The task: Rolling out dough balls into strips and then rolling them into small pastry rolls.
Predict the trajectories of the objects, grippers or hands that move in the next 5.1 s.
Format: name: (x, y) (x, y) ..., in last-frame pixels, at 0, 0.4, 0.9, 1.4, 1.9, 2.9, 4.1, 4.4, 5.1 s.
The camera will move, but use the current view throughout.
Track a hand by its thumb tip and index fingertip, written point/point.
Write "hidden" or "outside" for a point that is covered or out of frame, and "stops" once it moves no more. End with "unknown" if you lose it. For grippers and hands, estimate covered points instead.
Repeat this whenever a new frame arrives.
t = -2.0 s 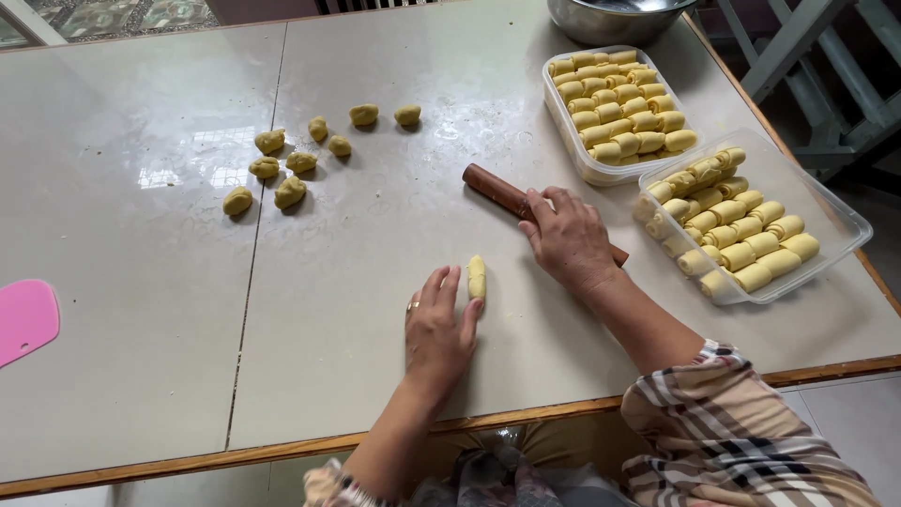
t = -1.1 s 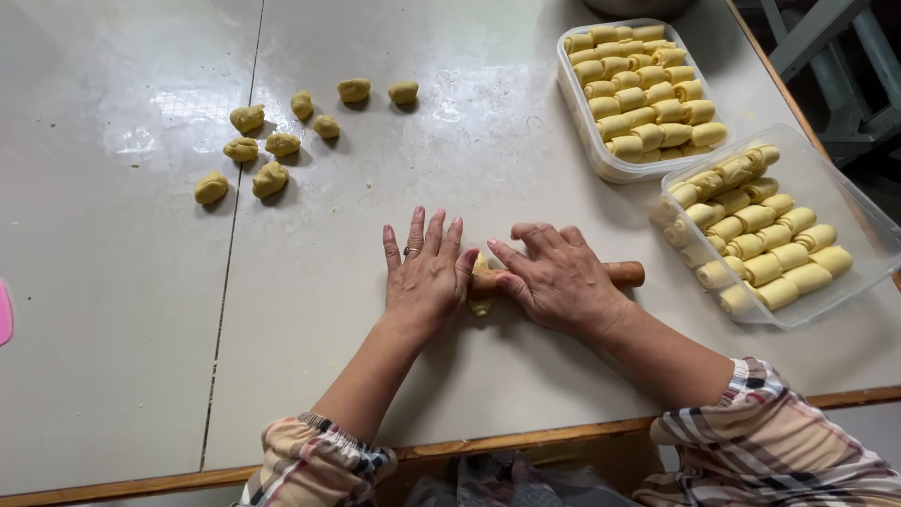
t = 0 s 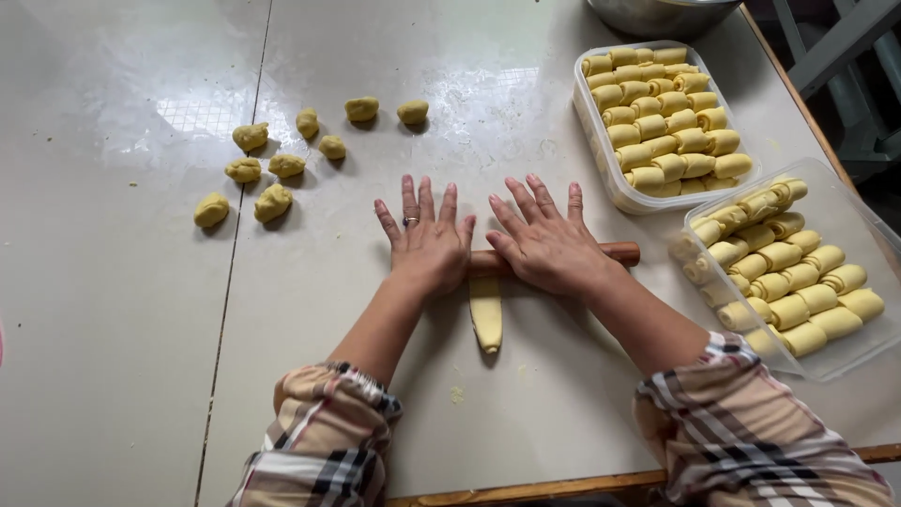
wooden rolling pin: (515, 259) (508, 242) (505, 306) (510, 354) (516, 363) (512, 293) (504, 235) (504, 258) (507, 353)
yellow dough piece: (486, 299) (483, 294) (486, 295) (483, 305) (484, 308) (490, 322) stops
left hand: (477, 218)/(451, 190) (439, 162)/(413, 136) (472, 230)/(446, 209) (482, 339)/(448, 285) (482, 290)/(447, 254) (484, 285)/(453, 245) (444, 149)/(418, 125) (440, 203)/(425, 164) (474, 275)/(435, 235)
right hand: (488, 234)/(494, 203) (481, 249)/(486, 203) (497, 297)/(494, 258) (479, 367)/(480, 309) (478, 316)/(481, 272) (485, 296)/(494, 246) (481, 202)/(480, 168) (485, 276)/(495, 250) (471, 308)/(472, 265)

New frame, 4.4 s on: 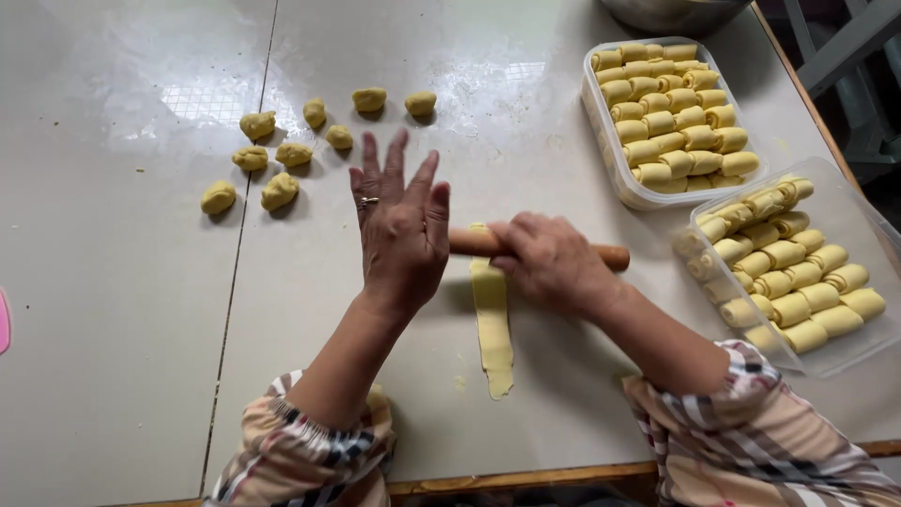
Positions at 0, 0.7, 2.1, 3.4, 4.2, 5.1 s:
wooden rolling pin: (510, 246) (511, 336) (524, 332) (510, 233) (550, 193) (549, 191)
yellow dough piece: (491, 313) (489, 311) (494, 340) (492, 324) (490, 318) (493, 329)
left hand: (448, 189)/(434, 151) (479, 263)/(441, 223) (485, 345)/(455, 278) (483, 188)/(452, 157) (467, 230)/(456, 202) (477, 244)/(473, 225)
right hand: (490, 264)/(500, 238) (476, 295)/(478, 253) (521, 342)/(499, 306) (481, 201)/(475, 173) (526, 184)/(521, 157) (507, 242)/(483, 218)

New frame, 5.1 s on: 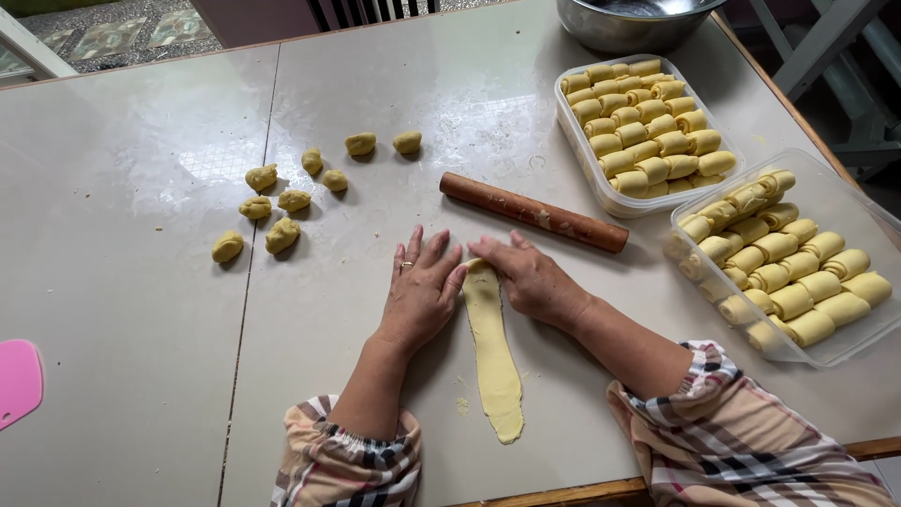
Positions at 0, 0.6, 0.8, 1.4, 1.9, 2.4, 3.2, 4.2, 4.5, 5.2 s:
yellow dough piece: (491, 352) (493, 357) (493, 359) (496, 366) (497, 376) (499, 389) (509, 435) (753, 231) (723, 229) (729, 237)
left hand: (467, 270)/(463, 252) (478, 283)/(475, 274) (479, 291)/(476, 281) (482, 308)/(478, 301) (493, 342)/(483, 323) (504, 389)/(489, 358) (518, 462)/(498, 426) (428, 446)/(386, 406) (430, 444)/(387, 407) (312, 319)/(295, 298)
right hand: (495, 266)/(470, 244) (481, 279)/(484, 274) (482, 285)/(485, 279) (481, 313)/(487, 299) (494, 334)/(494, 326) (500, 389)/(499, 362) (514, 471)/(495, 415) (755, 237)/(763, 221) (724, 232)/(723, 220) (689, 239)/(687, 239)

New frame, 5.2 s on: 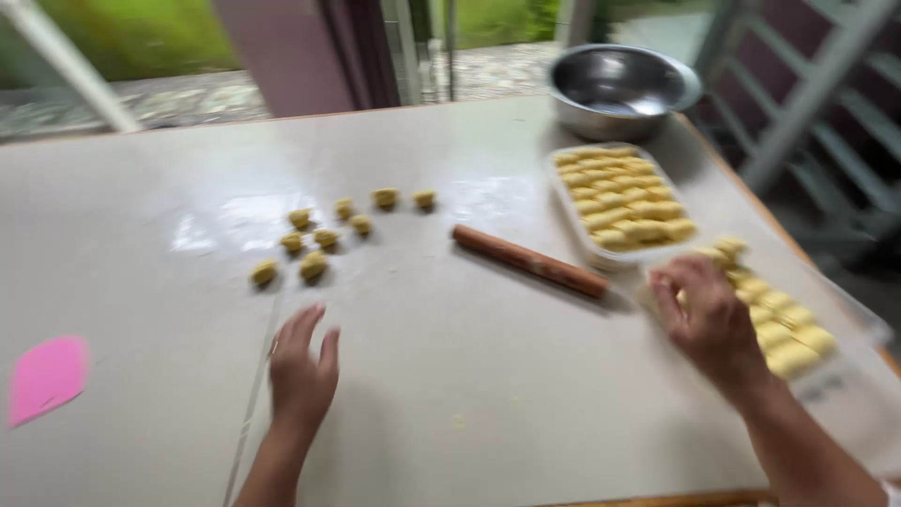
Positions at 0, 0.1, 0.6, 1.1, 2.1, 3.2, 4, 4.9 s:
wooden rolling pin: (529, 262) (532, 263) (541, 269) (576, 317) (527, 410) (512, 355) (509, 328) (510, 291)
yellow dough piece: (313, 266) (313, 266) (338, 265) (480, 389) (483, 397) (482, 390) (478, 380) (474, 366)
left hand: (333, 330)/(321, 310) (310, 299)/(290, 277) (351, 266)/(331, 247) (499, 372)/(478, 353) (489, 378)/(471, 328) (477, 318)/(453, 291) (454, 249)/(427, 227) (407, 257)/(380, 225)
right hand: (656, 279)/(655, 279) (578, 299)/(575, 277) (541, 281)/(536, 248) (575, 333)/(573, 300) (525, 419)/(505, 380) (493, 352)/(496, 317) (481, 279)/(480, 248) (482, 303)/(498, 282)

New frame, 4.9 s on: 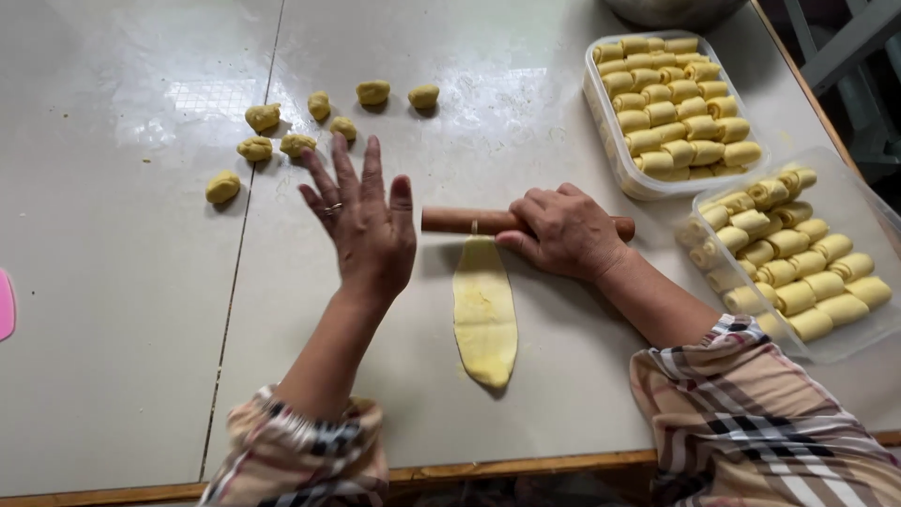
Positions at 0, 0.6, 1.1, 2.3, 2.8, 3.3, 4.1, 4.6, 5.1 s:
wooden rolling pin: (528, 224) (513, 335) (522, 409) (518, 355) (507, 271) (509, 266) (511, 209) (517, 177) (517, 177)
yellow dough piece: (484, 311) (488, 313) (487, 348) (493, 359) (490, 340) (489, 345) (486, 337) (486, 337) (489, 343)
left hand: (409, 183)/(372, 137) (486, 266)/(457, 231) (501, 409)/(462, 343) (501, 359)/(467, 291) (487, 218)/(449, 181) (486, 259)/(453, 211) (434, 202)/(422, 163) (420, 213)/(419, 194) (468, 258)/(466, 233)
right hand: (497, 240)/(516, 214) (484, 293)/(482, 264) (494, 446)/(497, 382) (497, 374)/(491, 311) (484, 234)/(478, 196) (489, 277)/(488, 225) (513, 177)/(512, 154) (513, 156)/(503, 128) (503, 239)/(476, 220)

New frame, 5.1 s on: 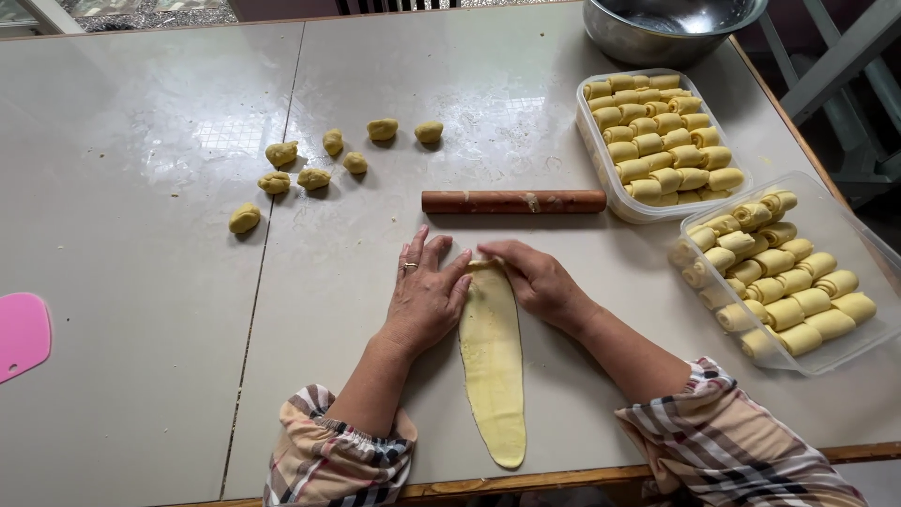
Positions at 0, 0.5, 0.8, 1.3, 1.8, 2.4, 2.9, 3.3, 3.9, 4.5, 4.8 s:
wooden rolling pin: (514, 201) (514, 201) (514, 201) (514, 201) (514, 201) (514, 201) (514, 201) (514, 201) (511, 246) (501, 345) (502, 318)
yellow dough piece: (491, 361) (493, 369) (494, 374) (496, 393) (499, 409) (512, 454) (491, 486) (505, 354) (505, 354) (505, 347) (506, 333)
left hand: (470, 280)/(468, 257) (475, 294)/(476, 274) (483, 306)/(481, 275) (472, 373)/(478, 338) (481, 386)/(479, 344) (488, 462)/(500, 426) (437, 457)/(448, 433) (415, 421)/(418, 392) (427, 349)/(440, 324) (495, 321)/(478, 281) (487, 264)/(461, 236)
right hand: (503, 261)/(477, 244) (501, 303)/(474, 286) (485, 307)/(475, 273) (509, 362)/(485, 332) (519, 379)/(498, 339) (535, 439)/(514, 404) (505, 501)/(501, 479) (520, 354)/(528, 329) (521, 262)/(517, 228) (506, 369)/(499, 309) (495, 290)/(495, 253)

